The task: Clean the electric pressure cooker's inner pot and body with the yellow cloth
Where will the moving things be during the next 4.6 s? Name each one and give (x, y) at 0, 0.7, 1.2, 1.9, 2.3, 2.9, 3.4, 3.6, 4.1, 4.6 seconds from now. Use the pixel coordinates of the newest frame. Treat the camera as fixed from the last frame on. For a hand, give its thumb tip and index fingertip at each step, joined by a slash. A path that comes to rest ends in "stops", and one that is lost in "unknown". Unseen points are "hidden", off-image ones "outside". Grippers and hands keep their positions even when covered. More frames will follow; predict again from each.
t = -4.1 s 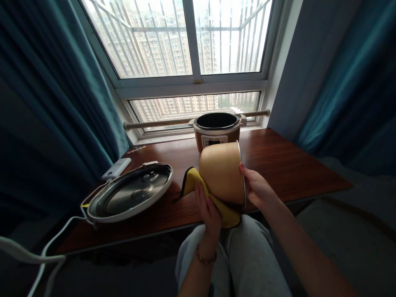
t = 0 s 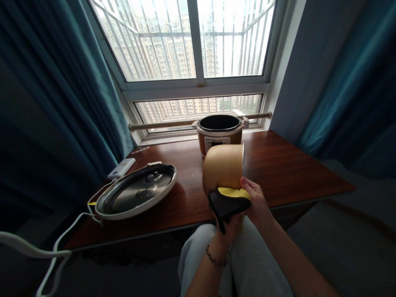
gold inner pot: (224, 171) (236, 191) (227, 200) (228, 200) (229, 205) (228, 206) (227, 202) (227, 201) (225, 202) (225, 207)
yellow and grey cloth: (228, 204) (216, 203) (219, 219) (219, 211) (201, 194) (222, 188) (216, 204) (224, 207) (229, 213) (244, 190)
left hand: (231, 211)/(233, 210) (222, 216)/(229, 208) (216, 242)/(235, 229) (224, 224)/(234, 207) (210, 178)/(215, 175) (236, 184)/(244, 180) (231, 223)/(238, 206) (240, 227)/(242, 202) (199, 196)/(191, 187) (198, 197)/(193, 189)
right hand: (241, 178)/(234, 180) (262, 213)/(254, 204) (244, 240)/(238, 233) (254, 223)/(247, 207) (252, 222)/(243, 210) (252, 220)/(244, 208) (253, 221)/(243, 209) (264, 222)/(258, 205) (220, 228)/(214, 212) (238, 172)/(234, 168)

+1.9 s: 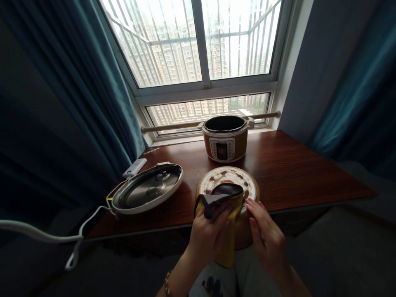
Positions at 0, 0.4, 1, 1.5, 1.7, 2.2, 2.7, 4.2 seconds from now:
yellow and grey cloth: (220, 210) (205, 194) (224, 189) (218, 203) (225, 207) (230, 213) (247, 191) hidden
left hand: (225, 223)/(235, 207) (213, 179)/(218, 175) (238, 184)/(247, 181) (232, 223)/(239, 207) (240, 227)/(242, 203) (202, 195)/(196, 186) (201, 196)/(198, 188) (199, 196)/(197, 189)
right hand: (254, 225)/(248, 208) (253, 224)/(245, 211) (253, 221)/(245, 209) (254, 222)/(244, 210) (264, 224)/(258, 206) (221, 228)/(215, 211) (242, 173)/(238, 168) unknown

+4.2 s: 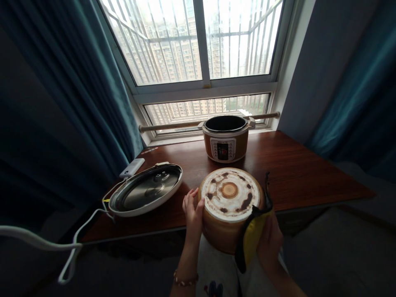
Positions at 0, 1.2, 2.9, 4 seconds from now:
gold inner pot: (231, 208) (232, 206) (274, 167) (314, 173)
yellow and grey cloth: hidden (238, 257) (297, 181) hidden
left hand: (201, 198)/(198, 190) (191, 206)/(196, 203) (244, 177)/(244, 171) (288, 190)/(294, 189)

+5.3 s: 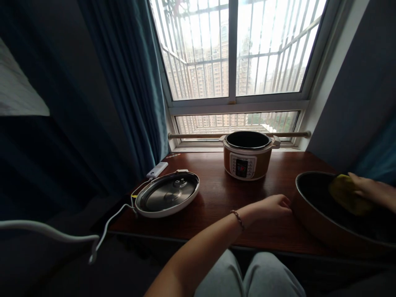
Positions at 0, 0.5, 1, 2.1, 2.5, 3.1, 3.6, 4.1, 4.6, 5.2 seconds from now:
yellow and grey cloth: hidden hidden (267, 141) (267, 149) (273, 160) (274, 161) (273, 162) (273, 161) (286, 159) (288, 134)
electric pressure cooker body: (247, 156) (247, 156) (246, 156) (243, 170) (245, 182) stops
left hand: (294, 215)/(295, 207) (223, 152)/(225, 149) (213, 136)/(214, 139) (214, 150)/(213, 154) (211, 159)/(209, 165) (209, 159)/(210, 166) (208, 160)/(209, 167) (208, 159)/(209, 166) (208, 160)/(208, 168) (209, 156)/(208, 154)

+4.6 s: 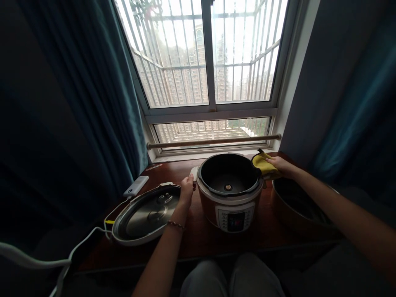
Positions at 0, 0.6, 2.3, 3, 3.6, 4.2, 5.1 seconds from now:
yellow and grey cloth: (264, 164) (264, 142) hidden (242, 164) (250, 169) (232, 189) (243, 190)
left hand: (194, 173)/(195, 181) (195, 169)/(193, 167) (203, 158)/(203, 165) stops
right hand: (264, 159)/(260, 161) (265, 135)/(262, 136) unknown

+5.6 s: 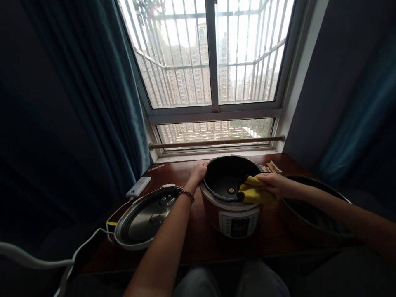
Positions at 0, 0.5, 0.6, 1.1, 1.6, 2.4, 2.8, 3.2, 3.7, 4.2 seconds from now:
yellow and grey cloth: (255, 191) (251, 175) (249, 173) (236, 167) (251, 171) (254, 183) (230, 195) (232, 194) (242, 200) (246, 201)
left hand: (207, 163)/(208, 168) (207, 162)/(207, 167) (206, 162)/(207, 167) (206, 163)/(207, 166) (206, 163)/(207, 167) (206, 163)/(207, 167) (206, 163)/(208, 167) (206, 163)/(208, 167) (237, 182)/(235, 187) (239, 204)/(242, 197)
right hand: (259, 187)/(260, 189) (258, 174)/(257, 175) (256, 171)/(255, 171) (240, 160)/(236, 157) (257, 165)/(253, 165) (255, 185)/(257, 187) (224, 194)/(233, 199) (228, 192)/(235, 197) (248, 196)/(241, 187) (277, 236)/(275, 226)

